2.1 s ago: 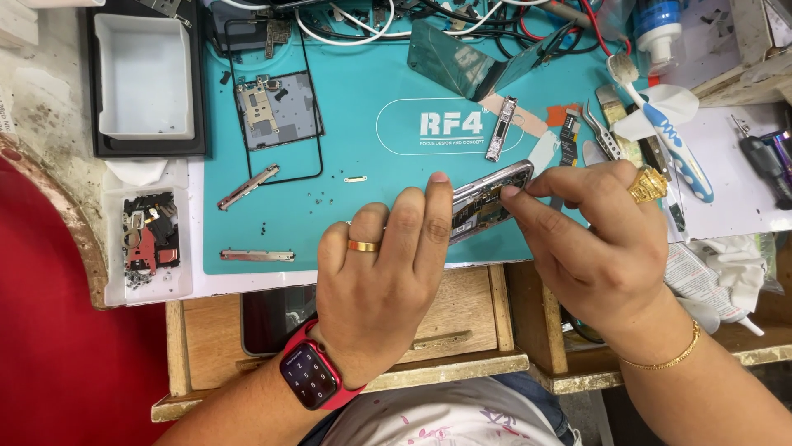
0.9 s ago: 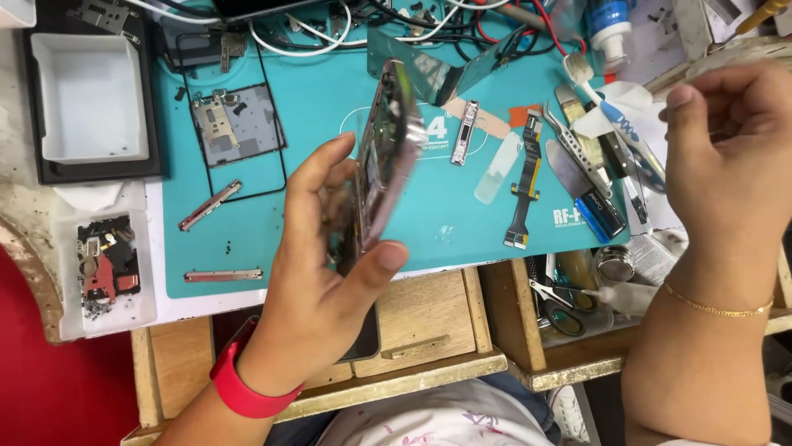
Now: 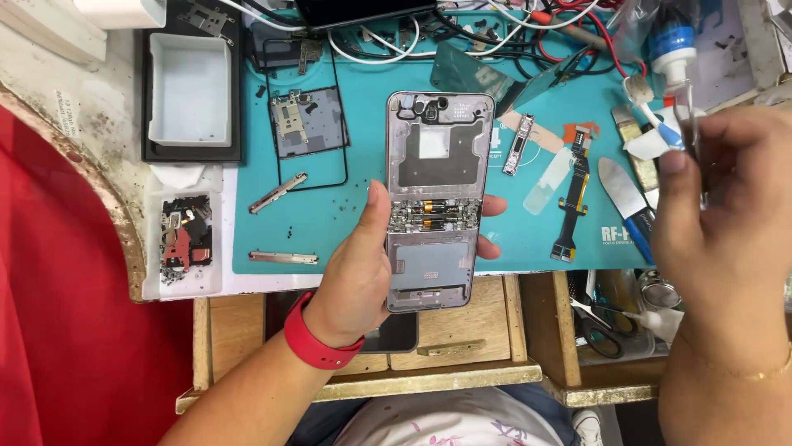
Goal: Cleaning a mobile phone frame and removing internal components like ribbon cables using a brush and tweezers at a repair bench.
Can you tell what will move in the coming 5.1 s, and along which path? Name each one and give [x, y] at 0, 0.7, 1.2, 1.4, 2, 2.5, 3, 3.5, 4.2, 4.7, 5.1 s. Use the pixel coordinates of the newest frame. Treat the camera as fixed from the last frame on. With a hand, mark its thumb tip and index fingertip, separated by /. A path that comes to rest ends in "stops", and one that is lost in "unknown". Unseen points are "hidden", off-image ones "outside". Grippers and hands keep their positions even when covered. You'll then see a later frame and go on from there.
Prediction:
opened flip phone frame: [434, 204] [446, 209] [443, 216] [443, 217] [444, 215] [453, 221] [459, 222] [457, 217] [464, 216] [444, 212] [469, 212]
curved metal tweezers: [691, 136] [502, 228] [505, 239] [505, 241] [503, 232] [499, 238] [495, 247] [493, 244] [495, 248] [490, 262] [497, 252]
black ribbon cable with yellow edges: [434, 212] [447, 221] [443, 227] [442, 228] [446, 222] [452, 230] [455, 231] [455, 232] [453, 250] [444, 244] [455, 250]
left hand: [376, 184]/[472, 174] [401, 212]/[462, 165] [402, 253]/[386, 213] [393, 243]/[385, 194] [394, 195]/[484, 191] [411, 215]/[464, 167] [417, 211]/[465, 157] [415, 218]/[480, 173] [416, 246]/[472, 178] [394, 231]/[454, 170] [417, 255]/[478, 191]
right hand: [673, 156]/[687, 141] [508, 233]/[499, 226] [514, 243]/[506, 234] [518, 245]/[510, 243] [517, 239]/[506, 232] [509, 243]/[503, 239] [502, 246]/[499, 258] [501, 245]/[491, 248] [505, 249]/[490, 250] [503, 263]/[501, 266] [507, 252]/[500, 257]

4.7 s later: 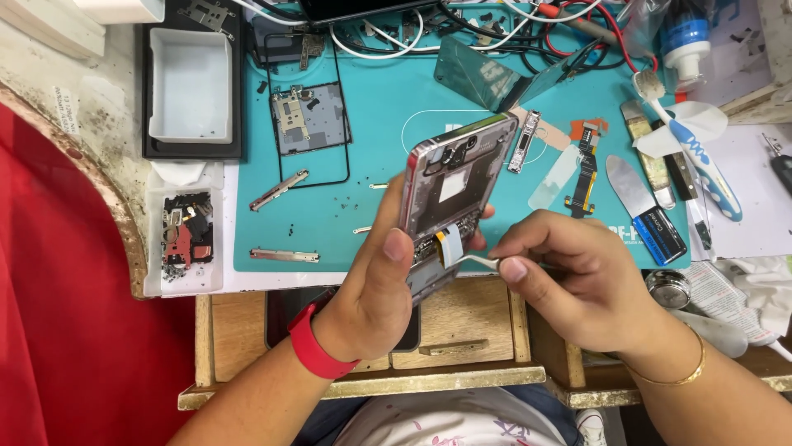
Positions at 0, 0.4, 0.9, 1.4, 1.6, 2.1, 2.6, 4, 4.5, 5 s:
opened flip phone frame: [449, 213] [475, 214] [416, 205] [429, 210] [424, 209] [450, 227] [445, 225] [435, 216] [417, 214] [435, 220]
curved metal tweezers: [496, 265] [502, 255] [538, 239] [500, 240] [497, 239] [491, 260] [492, 262] [485, 265] [506, 247] [491, 253]
black ribbon cable with yellow edges: [449, 245] [460, 251] [441, 213] [449, 210] [444, 209] [456, 224] [448, 241] [446, 222] [431, 248] [443, 259]
left hand: [397, 234]/[459, 170] [421, 259]/[484, 192] [360, 213]/[455, 176] [383, 209]/[464, 180] [381, 209]/[458, 177] [404, 208]/[486, 195] [398, 221]/[475, 191] [441, 227]/[470, 194] [368, 285]/[436, 173] [386, 301]/[424, 155]
right hand: [509, 265]/[507, 267] [513, 253]/[507, 258] [550, 253]/[534, 250] [510, 240]/[488, 224] [509, 239]/[489, 225] [503, 258]/[483, 257] [505, 262]/[490, 259] [496, 264]/[485, 268] [519, 245]/[501, 240] [506, 254]/[489, 240]

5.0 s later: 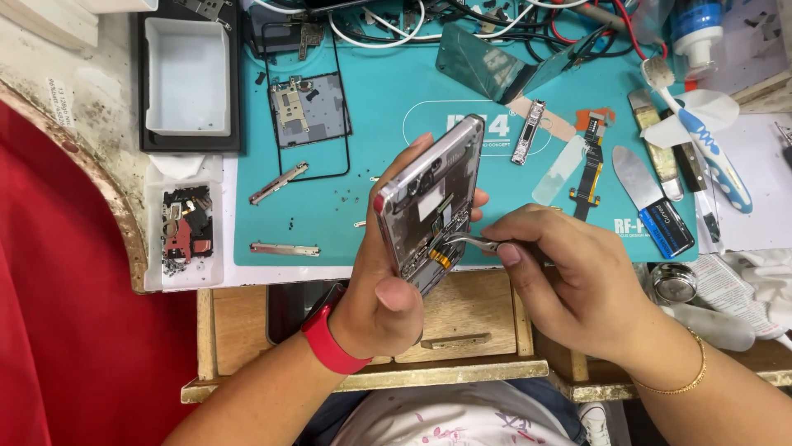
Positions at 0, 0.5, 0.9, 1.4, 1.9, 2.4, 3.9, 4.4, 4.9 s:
opened flip phone frame: [436, 213] [414, 206] [459, 249] [475, 259] [448, 246] [407, 216] [407, 235] [439, 235] [443, 233]
curved metal tweezers: [493, 247] [480, 272] [523, 245] [516, 267] [519, 259] [519, 302] [529, 260] [487, 267] [486, 267]
black ribbon cable with yellow edges: [444, 253] [431, 250] [443, 259] [457, 270] [472, 281] [452, 264] [471, 302] [474, 282] [482, 301]
left hand: [385, 297]/[424, 145] [375, 264]/[437, 172] [427, 349]/[437, 181] [452, 336]/[445, 198] [414, 325]/[426, 183] [362, 275]/[434, 174] [451, 286]/[465, 209] [464, 278]/[438, 182] [460, 276]/[443, 179]
right hand: [509, 247]/[491, 234] [495, 273]/[480, 272] [506, 269]/[494, 251] [475, 297]/[497, 286] [488, 291]/[507, 295] [492, 339]/[483, 333] [550, 259]/[520, 234] [529, 271]/[503, 256] [539, 279]/[508, 261]

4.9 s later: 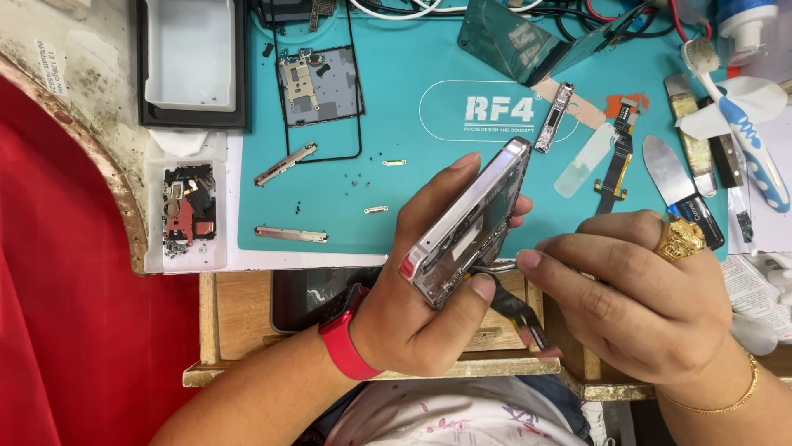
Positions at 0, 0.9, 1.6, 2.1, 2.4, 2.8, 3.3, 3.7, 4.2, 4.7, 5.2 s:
opened flip phone frame: [468, 228] [465, 222] [477, 227] [460, 213] [472, 221] stops
curved metal tweezers: [510, 265] [510, 263] [516, 260] [524, 256] [520, 253] [523, 255] [523, 255] [523, 254] [523, 254] [529, 253] [522, 254]
black ribbon cable with yellow edges: [507, 304] [503, 284] [506, 289] [498, 284] [498, 297] [501, 302] [503, 304] [499, 300] [493, 297] stops
left hand: [484, 275]/[470, 168] [482, 271]/[469, 166] [489, 274]/[475, 170] [481, 269]/[509, 195] [486, 273]/[520, 209] [481, 277]/[523, 208] [488, 271]/[527, 207] [483, 259]/[494, 176] [477, 254]/[485, 169] stops
right hand: [569, 281]/[534, 260] [558, 267]/[535, 255] [568, 263]/[538, 250] [577, 258]/[544, 244] [572, 255]/[540, 242] [570, 250]/[538, 241] [561, 258]/[539, 246] [561, 259]/[543, 244] [556, 255]/[540, 241] [561, 253]/[551, 245] [554, 250]/[543, 246]

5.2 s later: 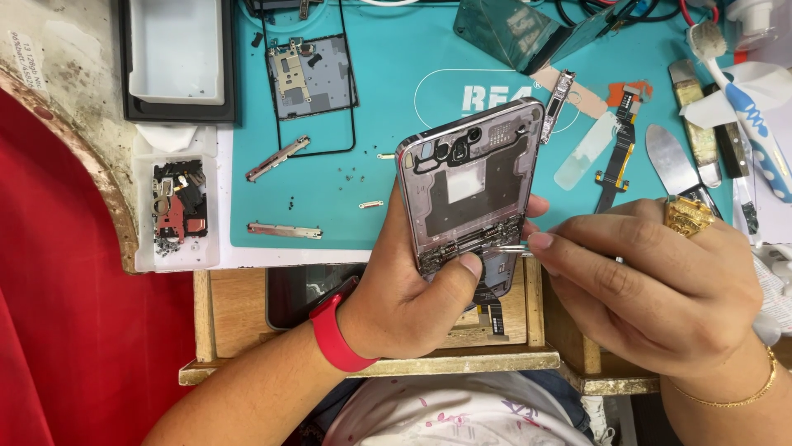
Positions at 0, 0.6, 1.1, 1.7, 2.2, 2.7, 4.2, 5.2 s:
opened flip phone frame: [469, 217] [468, 214] [470, 215] [469, 214] [432, 205] [454, 281] [450, 171] [480, 288]
curved metal tweezers: [520, 249] [524, 249] [518, 251] [541, 252] [576, 273] [550, 285] [562, 259] [560, 252]
black ribbon cable with yellow edges: [486, 297] [508, 308] [493, 300] [494, 301] [495, 297] [484, 296] [473, 204] [597, 280]
left hand: [471, 248]/[477, 160] [469, 267]/[468, 157] [465, 274]/[469, 159] [462, 275]/[477, 163] [446, 266]/[482, 175] [462, 278]/[477, 206] [459, 231]/[411, 108] [521, 373]/[533, 216]
right hand: [553, 245]/[542, 240] [556, 246]/[547, 239] [553, 248]/[537, 240] [572, 253]/[563, 239] [535, 280]/[516, 278] [506, 308]/[523, 329] [530, 247]/[532, 244] [529, 274]/[541, 294]

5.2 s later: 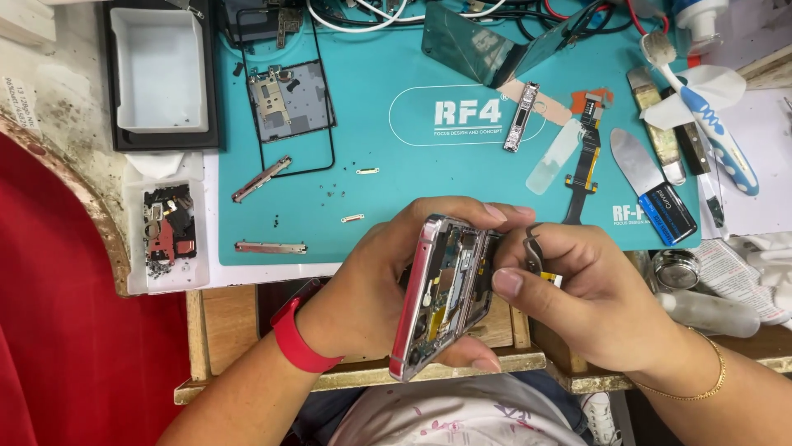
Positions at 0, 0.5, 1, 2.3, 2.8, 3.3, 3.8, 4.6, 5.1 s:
opened flip phone frame: [443, 291] [426, 272] [481, 327] [360, 193] [358, 187] [370, 196] [380, 200] [447, 260] [437, 240]
curved metal tweezers: [533, 254] [569, 245] [532, 260] hidden [629, 149] [642, 160] [656, 171] stops
black ribbon cable with yellow edges: [544, 278] [498, 270] [512, 267] hidden outside stops
black ribbon cable with yellow edges: [584, 167] [584, 167] [584, 167] [584, 167] [584, 167] [580, 178] [606, 155] [529, 269] [505, 224]
left hand: [485, 369]/[488, 222] [477, 353]/[468, 211] [508, 338]/[513, 233] [395, 247]/[371, 120] [395, 206]/[360, 121] [366, 208]/[393, 118] [310, 180]/[438, 124] [402, 253]/[511, 231] [403, 205]/[498, 196]
right hand: [500, 276]/[514, 295] [527, 266]/[543, 287] [501, 290]/[479, 265] unknown

